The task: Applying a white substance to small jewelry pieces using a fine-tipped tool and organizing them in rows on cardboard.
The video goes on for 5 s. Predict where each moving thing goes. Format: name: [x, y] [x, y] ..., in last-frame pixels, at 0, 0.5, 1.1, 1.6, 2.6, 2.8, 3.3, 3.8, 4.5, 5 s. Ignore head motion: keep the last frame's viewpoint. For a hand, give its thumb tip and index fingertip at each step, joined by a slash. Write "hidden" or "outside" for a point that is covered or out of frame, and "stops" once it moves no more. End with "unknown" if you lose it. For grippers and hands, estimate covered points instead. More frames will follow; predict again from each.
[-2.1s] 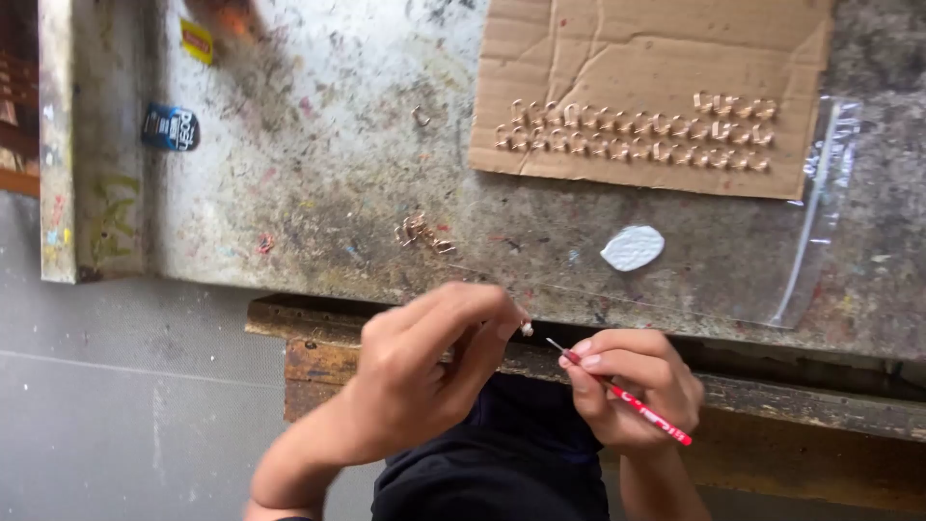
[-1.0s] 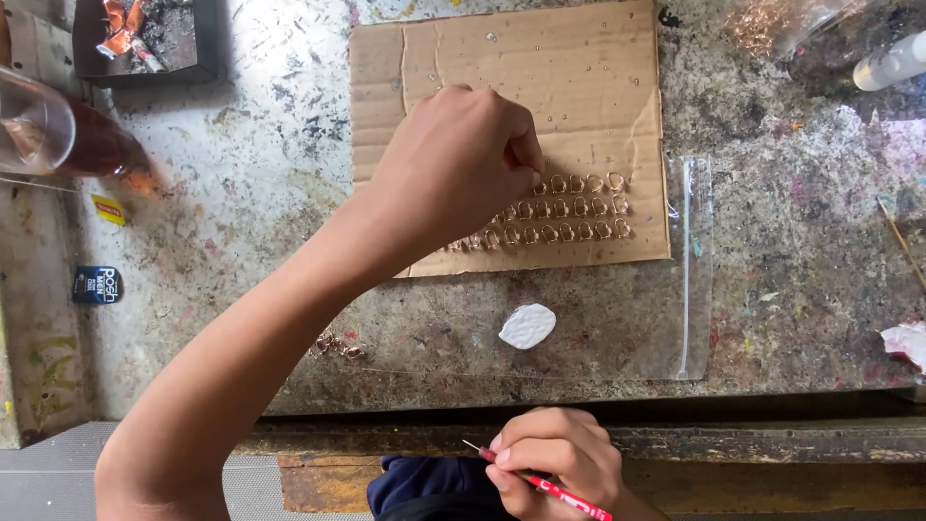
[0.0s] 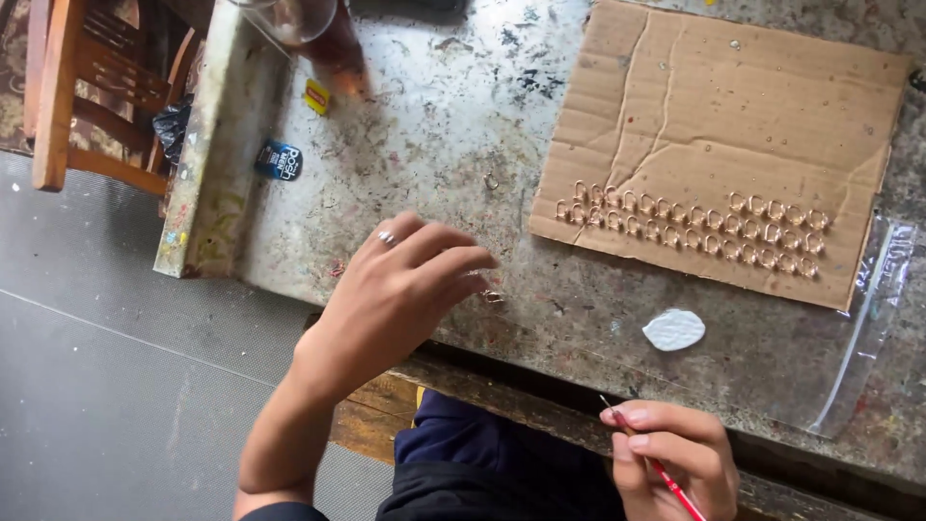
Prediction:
red fine-tipped applicator tool: [658, 467] [655, 468] [657, 468] [744, 429] [730, 401] [729, 399] [737, 436] [639, 447] [613, 422] [609, 421]
small rose-gold jewelry piece: hidden hidden [447, 269] [531, 413] [552, 406] [553, 403] [556, 398] [541, 378] [551, 364] [551, 367]
left hand: [486, 282]/[488, 263] [452, 269]/[451, 266] [432, 256]/[446, 258] [539, 428]/[521, 401] [548, 391]/[546, 399] [549, 392]/[550, 397] [546, 387]/[551, 390] [528, 363]/[532, 367] [536, 353]/[542, 357] [534, 355]/[540, 360]
right hand: [622, 430]/[634, 444] [613, 427]/[628, 439] [614, 427]/[631, 438] [712, 380]/[737, 398] [704, 355]/[721, 376] [703, 358]/[722, 376] [712, 402]/[747, 422] [587, 410]/[601, 415] [573, 385]/[583, 388] [569, 390]/[582, 390]

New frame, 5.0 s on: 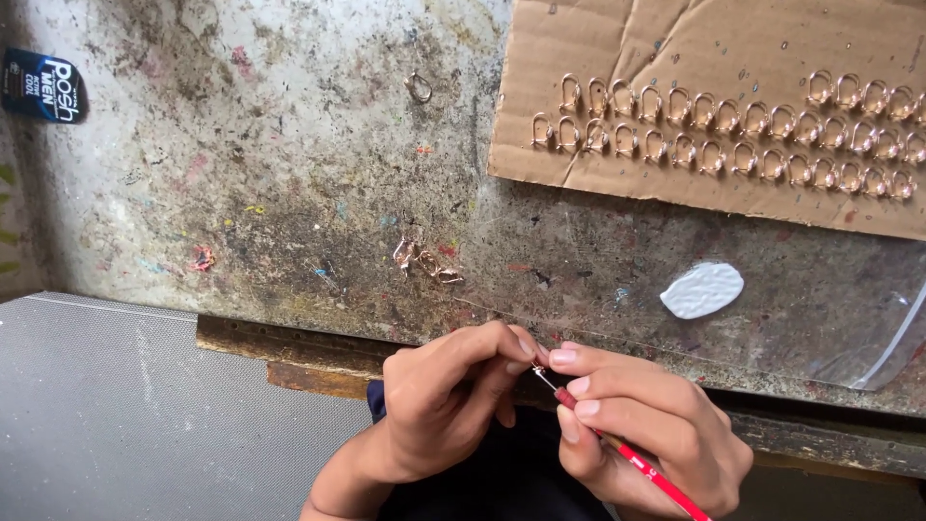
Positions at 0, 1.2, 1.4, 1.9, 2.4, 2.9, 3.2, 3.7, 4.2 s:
red fine-tipped applicator tool: [628, 453] [793, 417] [792, 416] [802, 425] [682, 483] [655, 461] [650, 457] [645, 452] [640, 453]
left hand: [512, 353]/[521, 358] [528, 371]/[524, 373] [524, 374]/[516, 379] [537, 373]/[535, 368] [525, 366]/[533, 366] [510, 362]/[527, 366] [520, 363]/[521, 359] [514, 362]/[521, 359] [512, 363]/[521, 361]
right hand: [568, 409]/[585, 404] [737, 336]/[753, 362] [736, 334]/[752, 360] [749, 348]/[769, 369] [602, 443]/[621, 447] [587, 406]/[603, 413] [583, 403]/[599, 410] stops

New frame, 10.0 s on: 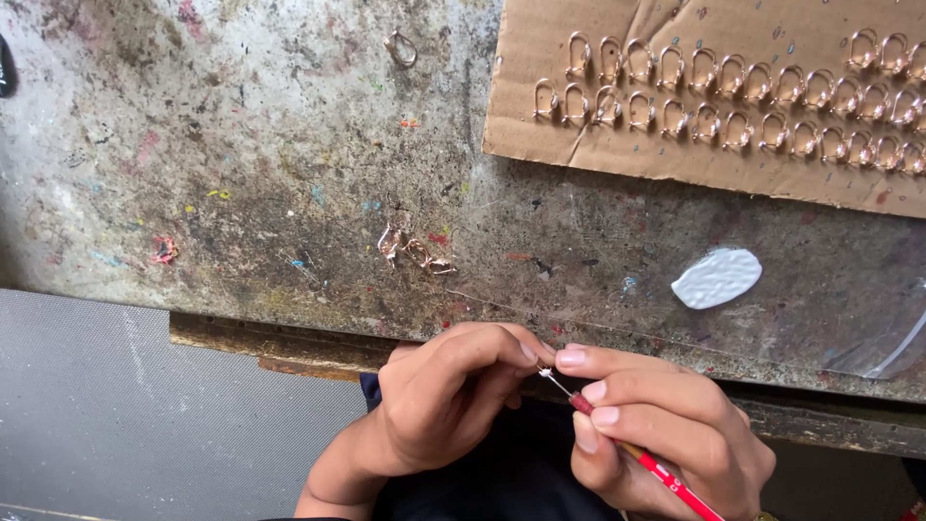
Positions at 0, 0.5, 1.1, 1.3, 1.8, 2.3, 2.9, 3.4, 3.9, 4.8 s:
red fine-tipped applicator tool: [642, 456] [640, 456] [639, 457] [639, 457] [637, 452] [638, 452] [640, 452] [642, 453] [642, 452] [672, 463]
right hand: [582, 419]/[606, 413] [579, 418]/[605, 412] [577, 415]/[603, 414] [578, 421]/[604, 415] [576, 408]/[597, 411] [578, 411]/[604, 408] [581, 414]/[605, 408] [581, 416]/[605, 410] [582, 408]/[607, 408] [609, 411]/[633, 415]

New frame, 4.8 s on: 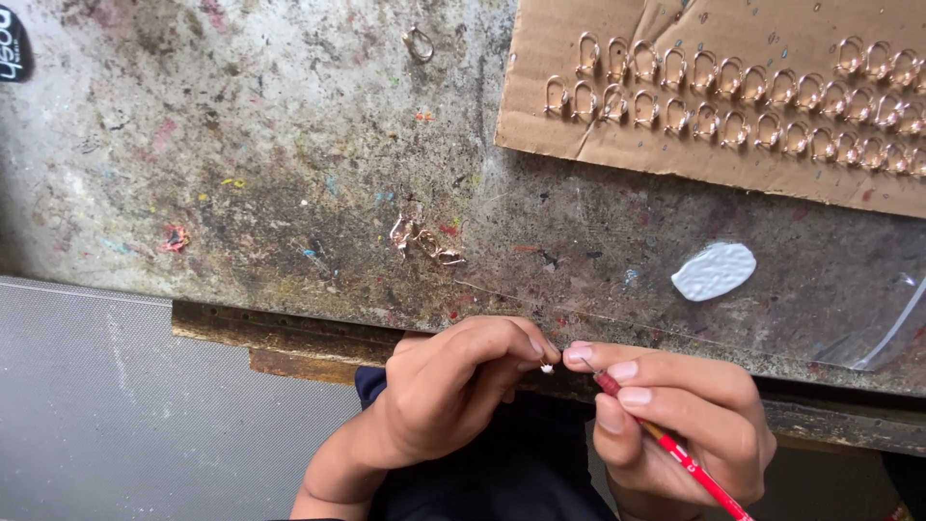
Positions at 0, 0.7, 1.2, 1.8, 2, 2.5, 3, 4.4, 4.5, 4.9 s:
red fine-tipped applicator tool: [671, 446] [694, 509] outside outside outside outside outside outside outside [822, 520]
small rose-gold jewelry piece: [546, 366] [546, 387] [557, 402] [678, 243] [721, 187] [834, 36] [836, 40] [862, 42] stops
left hand: [511, 356]/[530, 349] [527, 376]/[537, 385] [543, 399]/[552, 402] [730, 302]/[753, 295] outside/[882, 14] outside/[831, 5] outside/[839, 18] outside outside [430, 304]/[397, 256]
right hand: [610, 397]/[633, 402] [637, 448]/[656, 451] [672, 476]/[689, 478] outside outside outside outside/[822, 520] [790, 496]/[805, 498] [788, 493]/[798, 494] [771, 475]/[789, 475]

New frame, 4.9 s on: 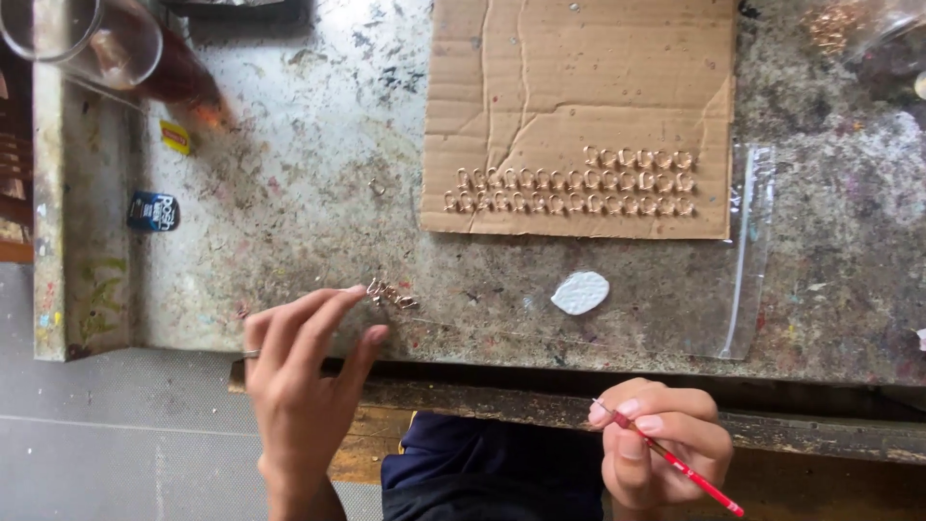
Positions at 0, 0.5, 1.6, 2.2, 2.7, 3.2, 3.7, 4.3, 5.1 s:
red fine-tipped applicator tool: [673, 459] [660, 451] [631, 353] [623, 355] [616, 360] [612, 360] [613, 359] [618, 361] [570, 404]
small rose-gold jewelry piece: [373, 288] [370, 300] [497, 379] [497, 376] [496, 377] [496, 377] [496, 377] [496, 375] [490, 360]
left hand: [380, 323]/[354, 291] [362, 317]/[365, 316] [491, 381]/[486, 375] [486, 376]/[484, 372] [487, 376]/[485, 372] [488, 374]/[483, 374] [489, 373]/[481, 373] [488, 374]/[480, 372] [476, 359]/[474, 354]
right hand: [632, 430]/[648, 430] [626, 423]/[648, 420] [602, 323]/[619, 338] [597, 325]/[610, 339] [588, 339]/[602, 348] [583, 340]/[597, 349] [588, 334]/[599, 347] [592, 347]/[609, 356] [520, 370]/[534, 380]

